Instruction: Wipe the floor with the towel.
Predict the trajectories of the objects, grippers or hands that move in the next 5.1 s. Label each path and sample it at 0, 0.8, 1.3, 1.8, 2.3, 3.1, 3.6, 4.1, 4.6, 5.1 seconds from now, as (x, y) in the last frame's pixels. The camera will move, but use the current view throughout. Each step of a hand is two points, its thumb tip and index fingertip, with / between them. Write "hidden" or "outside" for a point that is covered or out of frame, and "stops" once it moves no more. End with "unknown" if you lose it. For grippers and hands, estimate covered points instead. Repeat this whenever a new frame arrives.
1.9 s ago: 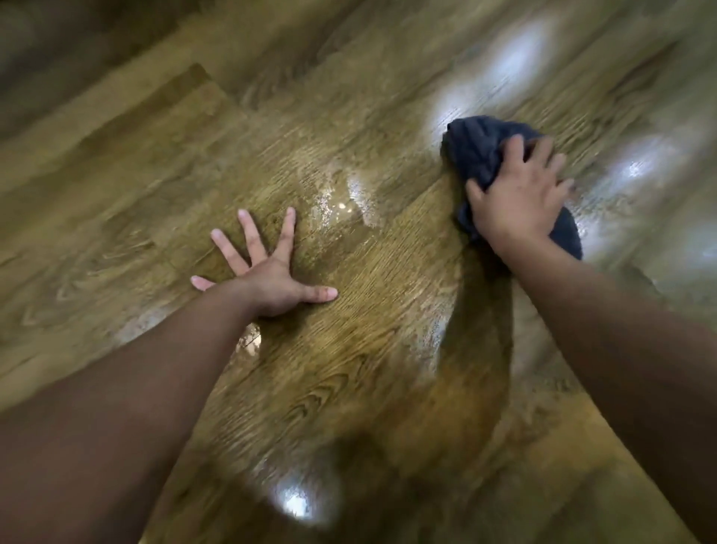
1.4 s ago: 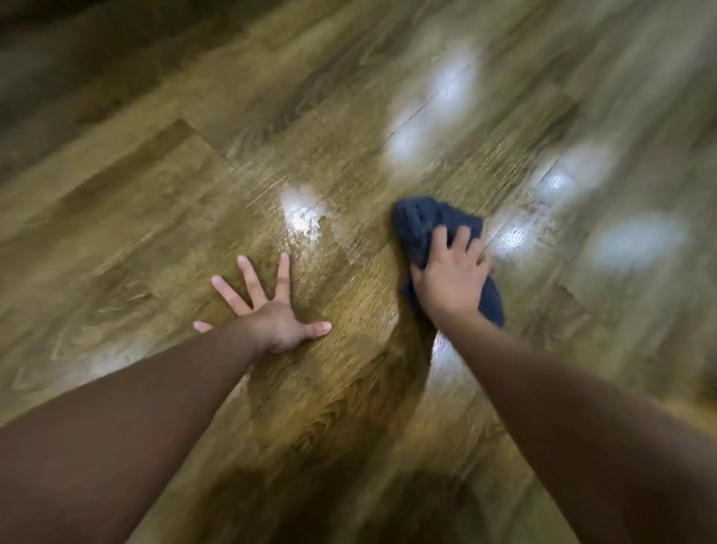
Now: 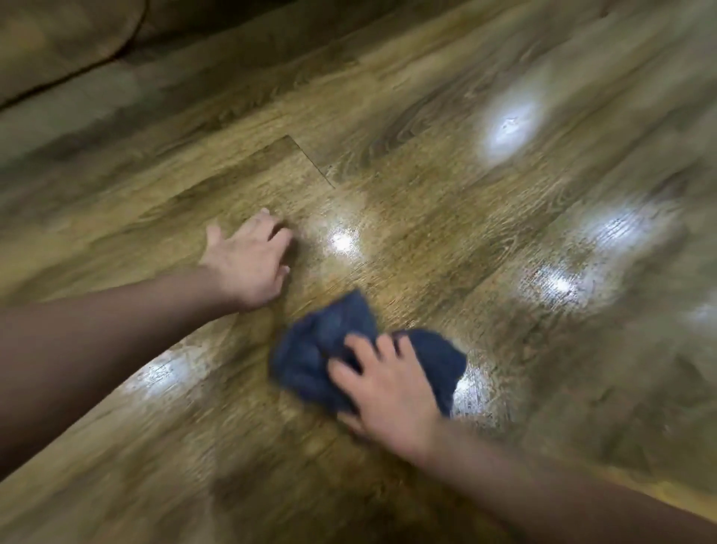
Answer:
dark blue towel: (361, 359) (354, 198) (366, 123) (329, 245) (246, 378) (285, 97) (291, 93) (460, 149) (452, 333) (573, 255)
left hand: (291, 259)/(291, 228) (284, 193)/(274, 178) (317, 228)/(285, 173) (250, 205)/(249, 189) (192, 216)/(190, 207) (249, 165)/(245, 148) (249, 154)/(253, 136) (330, 202)/(316, 177) (418, 234)/(414, 217) (456, 281)/(462, 252)
right hand: (335, 413)/(334, 365) (336, 221)/(338, 182) (342, 125)/(356, 85) (303, 282)/(303, 242) (242, 424)/(214, 395) (264, 104)/(272, 75) (268, 101)/(275, 70) (444, 157)/(459, 128) (437, 379)/(429, 335) (548, 275)/(560, 236)

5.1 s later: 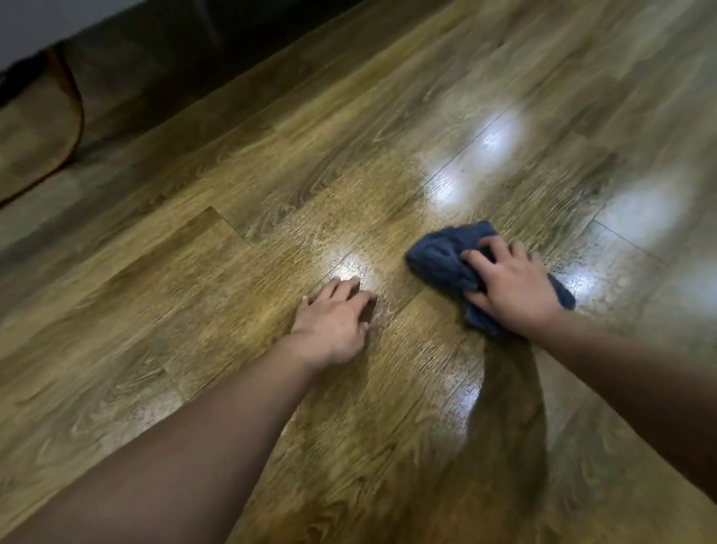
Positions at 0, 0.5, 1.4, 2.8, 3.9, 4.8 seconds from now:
dark blue towel: (484, 275) (435, 388) (460, 332) (474, 155) (530, 333) (542, 423)
left hand: (367, 320)/(374, 289) (410, 289)/(414, 279) (454, 336)/(450, 305) (475, 112)/(458, 129) (541, 314)/(509, 305) (519, 409)/(514, 345)
right hand: (466, 298)/(469, 259) (432, 430)/(417, 392) (468, 328)/(480, 304) (495, 115)/(493, 128) (562, 309)/(561, 321) (522, 444)/(538, 399)

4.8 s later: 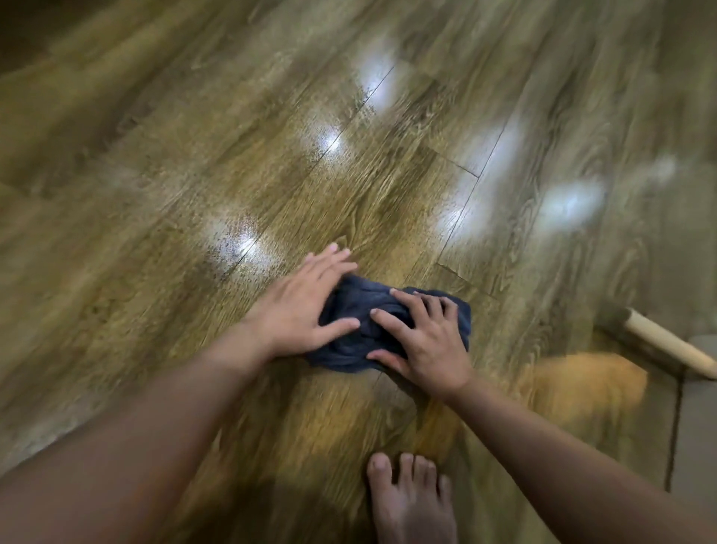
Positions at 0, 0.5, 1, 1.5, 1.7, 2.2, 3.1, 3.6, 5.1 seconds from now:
dark blue towel: (383, 325) (440, 178) (396, 245) (333, 256) (359, 160) (218, 269) (131, 193) outside (233, 246)
left hand: (357, 317)/(352, 263) (340, 238)/(327, 191) (328, 222)/(329, 193) (201, 267)/(195, 211) (127, 303)/(128, 232) (121, 286)/(128, 230) outside outside outside
right hand: (369, 347)/(378, 307) (424, 175)/(448, 150) (376, 267)/(391, 232) (331, 278)/(324, 236) (344, 166)/(363, 134) (199, 307)/(185, 255) (106, 206)/(115, 171) outside (209, 261)/(216, 224)

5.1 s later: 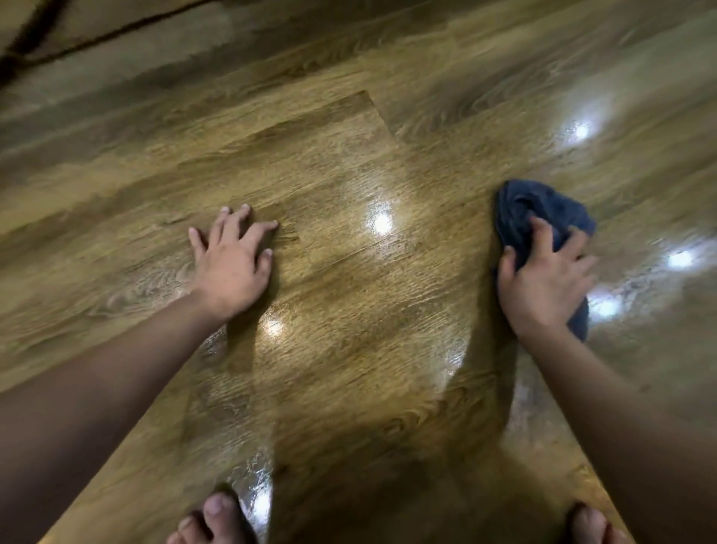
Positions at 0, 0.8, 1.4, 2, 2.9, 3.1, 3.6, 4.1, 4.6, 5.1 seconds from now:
dark blue towel: (543, 249) (429, 396) (510, 404) (390, 279) (231, 319) (266, 250) (349, 42) (177, 122) (303, 59) (52, 161)
left hand: (267, 250)/(273, 225) (311, 289)/(326, 276) (370, 309)/(378, 292) (271, 249)/(274, 231) (229, 170)/(196, 125) (222, 167)/(200, 125) (217, 164)/(191, 118) (173, 179)/(113, 118) (114, 189)/(63, 153) (71, 219)/(22, 192)
right hand: (510, 250)/(537, 223) (430, 434)/(414, 394) (467, 397)/(501, 370) (396, 309)/(378, 276) (229, 347)/(216, 329) (277, 267)/(259, 262) (331, 38)/(345, 10) (177, 149)/(157, 119) (278, 50)/(301, 21) (43, 193)/(10, 160)

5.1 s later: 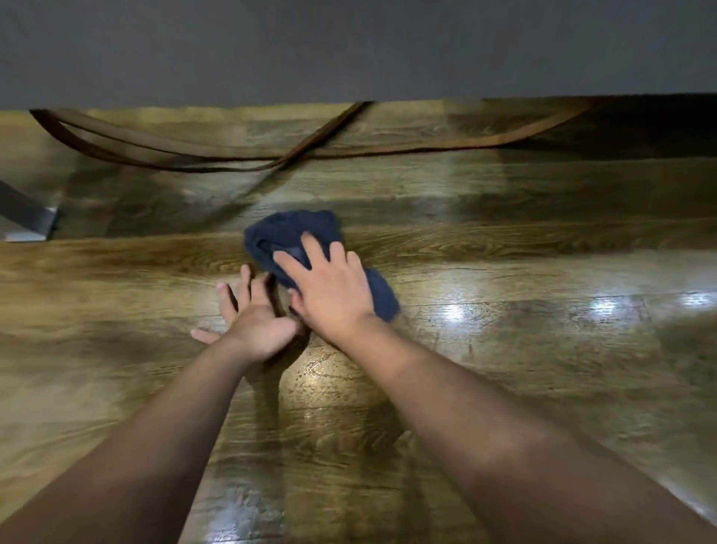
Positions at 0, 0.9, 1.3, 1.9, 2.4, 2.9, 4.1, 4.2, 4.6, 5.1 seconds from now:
dark blue towel: (316, 264) (211, 373) (370, 247) outside (261, 309) (207, 537) outside outside outside outside
left hand: (303, 320)/(268, 272) (133, 323)/(112, 330) (117, 408)/(94, 409) (77, 465)/(93, 462) (77, 504)/(78, 458) (165, 437)/(126, 404) outside outside outside outside
right hand: (296, 290)/(285, 252) (181, 437)/(157, 398) (358, 256)/(364, 219) outside (246, 324)/(248, 285) outside outside outside outside outside

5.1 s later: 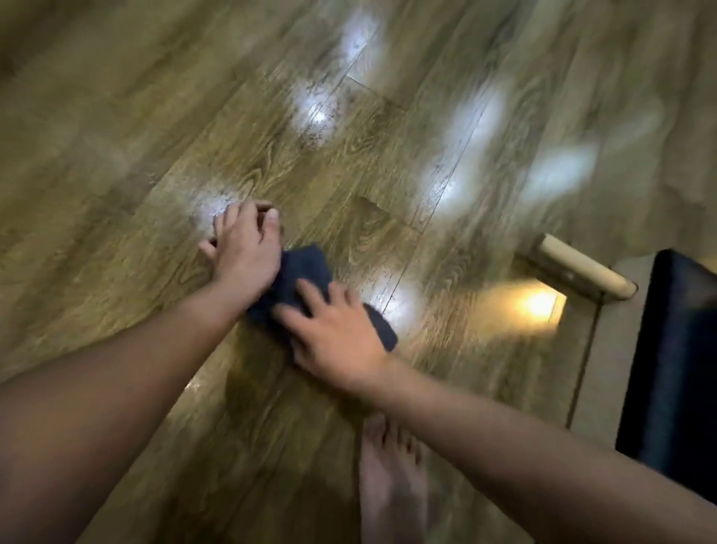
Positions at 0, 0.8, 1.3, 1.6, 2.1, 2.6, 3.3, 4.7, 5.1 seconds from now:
dark blue towel: (314, 305) (379, 95) (356, 16) (299, 53) (279, 99) (191, 382) (168, 272) (179, 492) (240, 424)
left hand: (269, 210)/(268, 209) (263, 88)/(212, 70) (247, 92)/(216, 63) (244, 90)/(218, 61) (173, 283)/(116, 242) (90, 314)/(65, 294) (30, 389)/(40, 364) outside outside
right hand: (296, 346)/(280, 307) (354, 101)/(368, 71) (346, 18)/outside (283, 67)/(285, 35) (267, 116)/(268, 87) (226, 412)/(185, 392) (139, 289)/(149, 235) (192, 524)/(164, 486) (214, 444)/(222, 396)

